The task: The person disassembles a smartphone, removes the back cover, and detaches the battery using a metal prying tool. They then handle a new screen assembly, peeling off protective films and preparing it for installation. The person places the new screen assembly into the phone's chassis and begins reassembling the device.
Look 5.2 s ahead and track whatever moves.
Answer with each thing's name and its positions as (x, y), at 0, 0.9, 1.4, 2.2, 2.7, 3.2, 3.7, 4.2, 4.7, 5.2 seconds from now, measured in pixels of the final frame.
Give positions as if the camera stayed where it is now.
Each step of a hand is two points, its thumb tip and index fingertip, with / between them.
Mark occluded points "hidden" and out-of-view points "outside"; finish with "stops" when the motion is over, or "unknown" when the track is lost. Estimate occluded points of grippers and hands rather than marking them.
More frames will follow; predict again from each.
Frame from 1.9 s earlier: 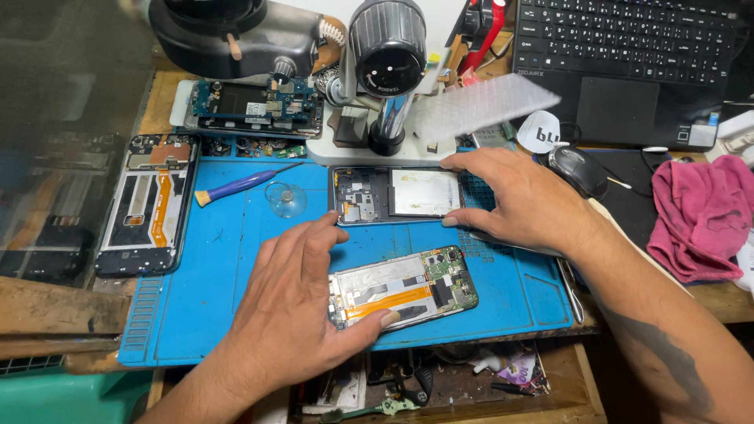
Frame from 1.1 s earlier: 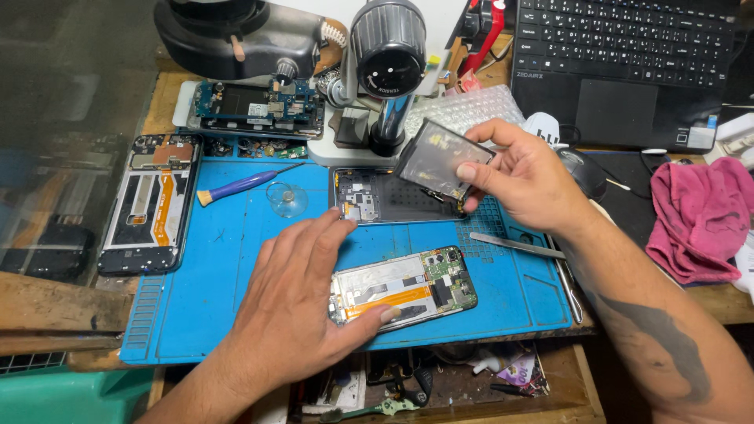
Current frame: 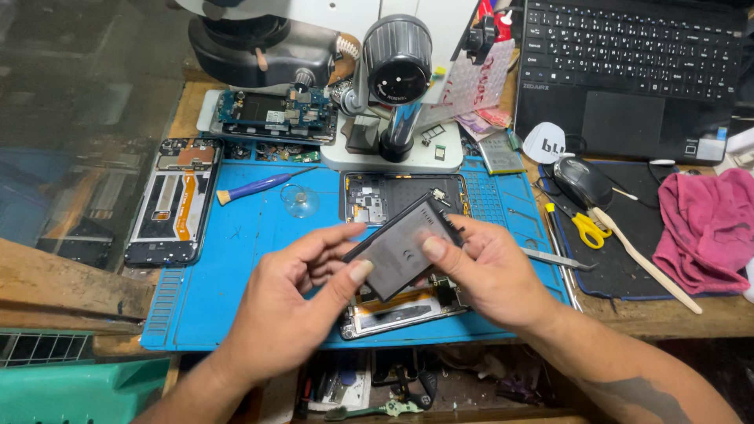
flat silver and black phone battery: (402, 247) (393, 224) (396, 221) (393, 236) (387, 293) (389, 292) stops
left hand: (366, 274)/(364, 229) (345, 243)/(360, 235) (336, 240)/(354, 231) (378, 282)/(363, 229) (363, 332)/(364, 279) (369, 332)/(374, 281) (371, 335)/(377, 284) (393, 357)/(414, 289) (412, 363)/(424, 280) (411, 360)/(428, 282)
right hand: (431, 242)/(401, 237) (423, 228)/(412, 243) (433, 229)/(419, 210) (432, 260)/(414, 257) (450, 298)/(456, 270) (456, 301)/(449, 282) (461, 305)/(437, 273) (463, 308)/(436, 274) (460, 305)/(443, 272) (462, 324)/(444, 298)

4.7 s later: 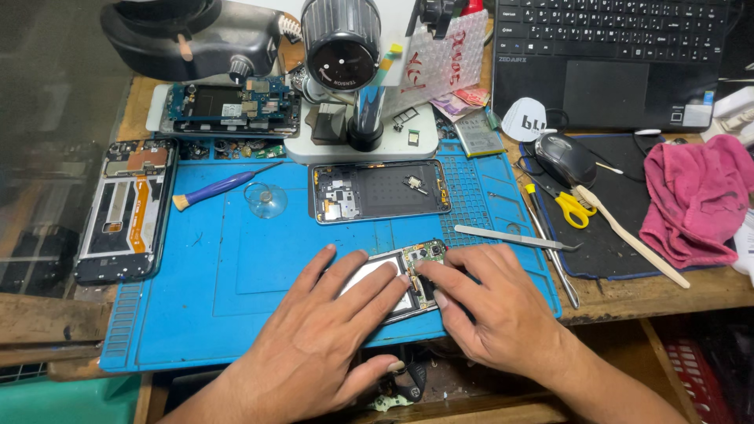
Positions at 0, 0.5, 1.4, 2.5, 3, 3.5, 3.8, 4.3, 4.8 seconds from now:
left hand: (394, 365)/(402, 278) (394, 361)/(407, 280) (395, 356)/(409, 281) (397, 361)/(409, 285) (393, 355)/(401, 284) (398, 353)/(402, 283) (405, 350)/(408, 279) (401, 349)/(404, 278) (398, 341)/(406, 278)
right hand: (443, 300)/(422, 267) (447, 320)/(425, 295) (450, 311)/(435, 287) (436, 329)/(429, 293) (437, 324)/(430, 286) (431, 330)/(431, 288) (432, 343)/(427, 291) (429, 352)/(427, 295) (432, 347)/(433, 288)

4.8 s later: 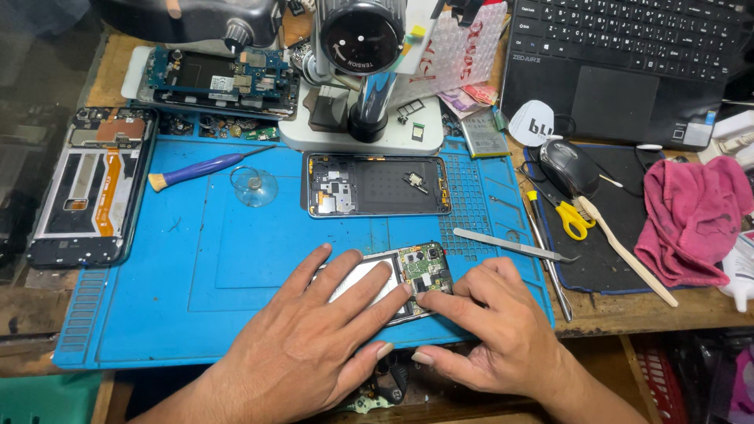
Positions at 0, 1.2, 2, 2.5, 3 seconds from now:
left hand: (386, 350)/(400, 285) (380, 332)/(378, 265) (378, 336)/(385, 268) (376, 340)/(404, 279) (374, 342)/(402, 281)
right hand: (420, 357)/(426, 296) (410, 369)/(423, 300) (411, 362)/(423, 294) (421, 371)/(424, 289) (420, 376)/(422, 289)

